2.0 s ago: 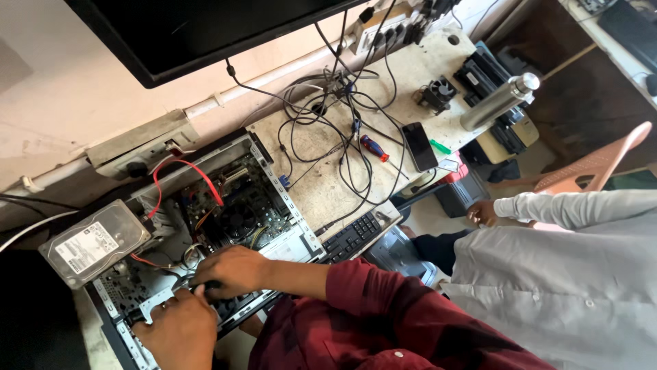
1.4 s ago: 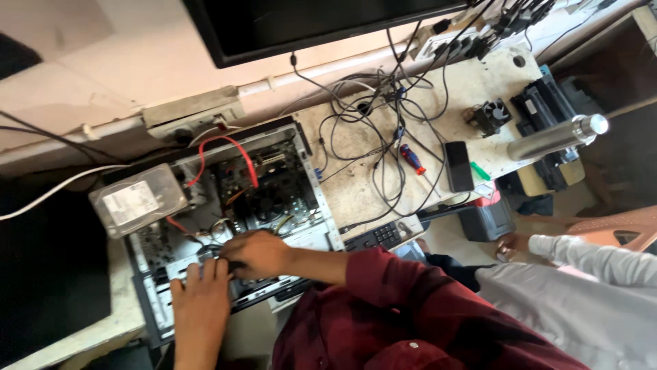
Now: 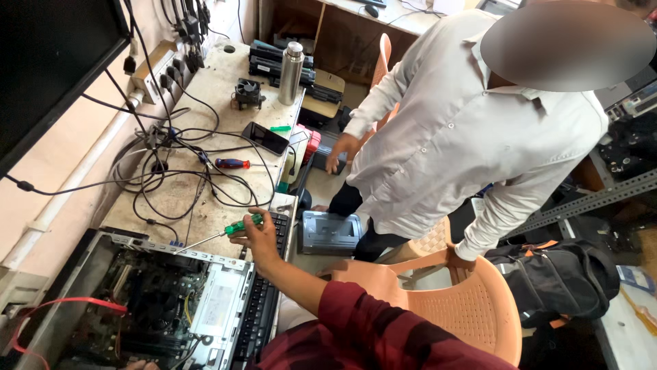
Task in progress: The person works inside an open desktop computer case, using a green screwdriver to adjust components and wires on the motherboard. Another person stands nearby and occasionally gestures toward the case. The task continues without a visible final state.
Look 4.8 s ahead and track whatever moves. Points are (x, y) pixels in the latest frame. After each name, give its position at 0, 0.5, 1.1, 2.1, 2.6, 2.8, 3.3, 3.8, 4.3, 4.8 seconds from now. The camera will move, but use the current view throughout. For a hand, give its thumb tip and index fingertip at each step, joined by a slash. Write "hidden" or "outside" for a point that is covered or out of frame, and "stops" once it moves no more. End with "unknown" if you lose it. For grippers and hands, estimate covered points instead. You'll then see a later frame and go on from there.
large green-handled screwdriver: (224, 233) (217, 236) (236, 198) (210, 207) (186, 289) (188, 286) (169, 297) (163, 299) (148, 308) (147, 306)
black smartphone: (265, 139) (265, 139) (265, 139) (265, 139) (265, 139) (265, 139) (248, 139) (271, 148) hidden hidden
left hand: (151, 347)/(139, 354) (157, 342)/(150, 354) (153, 350)/(143, 358) (146, 348)/(132, 350) (174, 338)/(168, 328) (175, 335)/(173, 331) (166, 345)/(167, 342) (155, 344)/(159, 342) (142, 359)/(158, 353) (151, 355)/(170, 348)
right hand: (247, 215)/(249, 210) (241, 217)/(242, 211) (249, 187)/(254, 179) (223, 190)/(224, 180) (197, 262)/(189, 249) (216, 223)/(209, 216) (252, 157)/(257, 132) (265, 152)/(264, 147) (291, 243)/(281, 231) (360, 204)/(354, 202)

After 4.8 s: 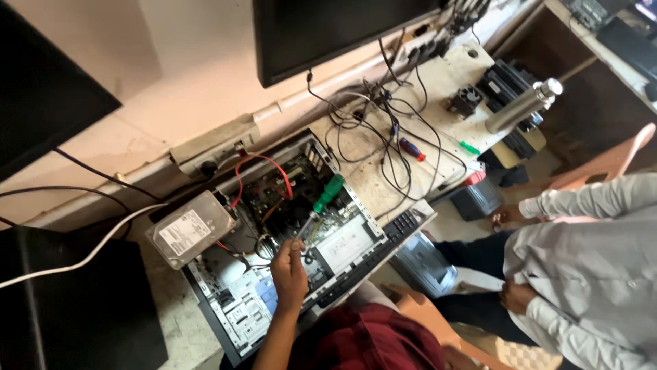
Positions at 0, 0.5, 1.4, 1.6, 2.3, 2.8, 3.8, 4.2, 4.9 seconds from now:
large green-handled screwdriver: (316, 211) (309, 208) (333, 214) (334, 215) (355, 199) (345, 211) (338, 205) (341, 198) (312, 145)
left hand: (296, 242)/(304, 248) (290, 240)/(299, 245) (308, 243)/(315, 249) (309, 242)/(316, 246) (296, 232)/(296, 214) (309, 235)/(308, 217) (309, 236)/(303, 222) (306, 238)/(282, 215) (244, 261)/(237, 253)
right hand: (498, 289)/(492, 282) (440, 331)/(418, 302) (408, 322)/(399, 311) (414, 292)/(406, 281) (374, 184)/(380, 165) (361, 199)/(366, 179) (342, 207)/(362, 175) (350, 195)/(373, 165) (305, 149)/(308, 132)

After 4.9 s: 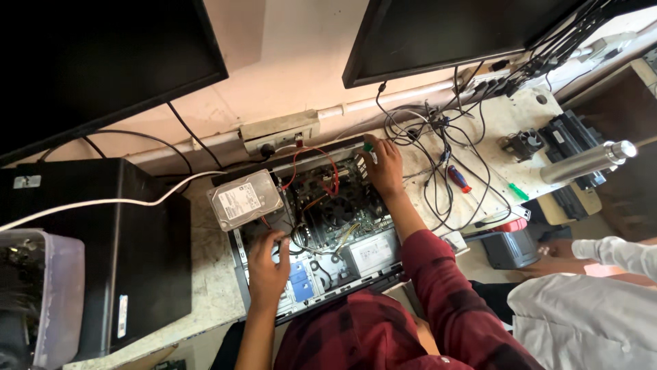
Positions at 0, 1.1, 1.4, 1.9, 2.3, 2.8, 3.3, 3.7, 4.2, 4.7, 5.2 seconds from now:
right hand: (359, 151)/(365, 135) (357, 156)/(362, 141) (359, 157)/(361, 141) (357, 156)/(361, 141) (357, 155)/(360, 142) (363, 153)/(358, 136) (360, 154)/(354, 138) stops

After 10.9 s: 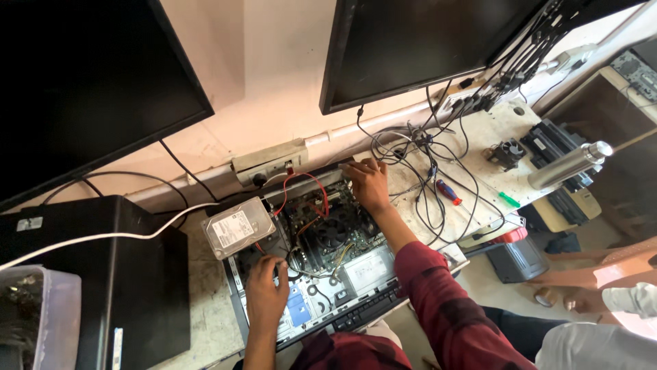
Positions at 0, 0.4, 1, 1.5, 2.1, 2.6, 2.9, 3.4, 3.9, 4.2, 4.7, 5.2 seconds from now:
right hand: (351, 176)/(341, 164) (352, 178)/(342, 162) (352, 181)/(344, 163) (344, 179)/(352, 167) (352, 180)/(343, 167) (347, 182)/(342, 162) (351, 182)/(343, 169) (351, 182)/(340, 164) (346, 182)/(341, 171) (354, 187)/(347, 177) stops

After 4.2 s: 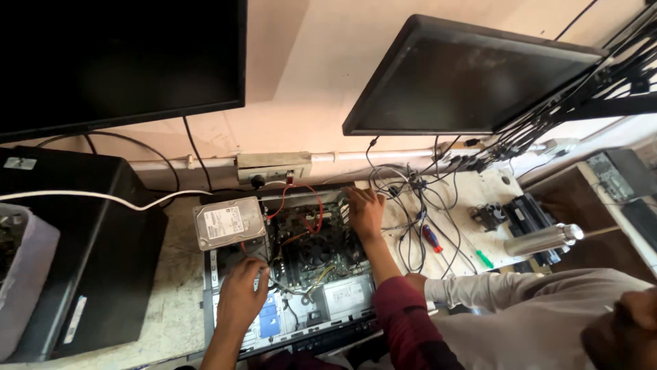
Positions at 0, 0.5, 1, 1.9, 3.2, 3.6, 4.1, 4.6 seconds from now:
left hand: (267, 270)/(264, 267) (268, 272)/(264, 268) (269, 272)/(264, 268) (266, 269)/(262, 264) (260, 273)/(256, 269) (254, 269)/(249, 270) (259, 272)/(254, 272) (273, 267)/(270, 263)
right hand: (349, 199)/(344, 187) (347, 196)/(343, 183) (346, 197)/(343, 184) (350, 195)/(346, 174) (334, 199)/(333, 186) (339, 200)/(338, 187) (340, 204)/(338, 186) (365, 192)/(367, 180)

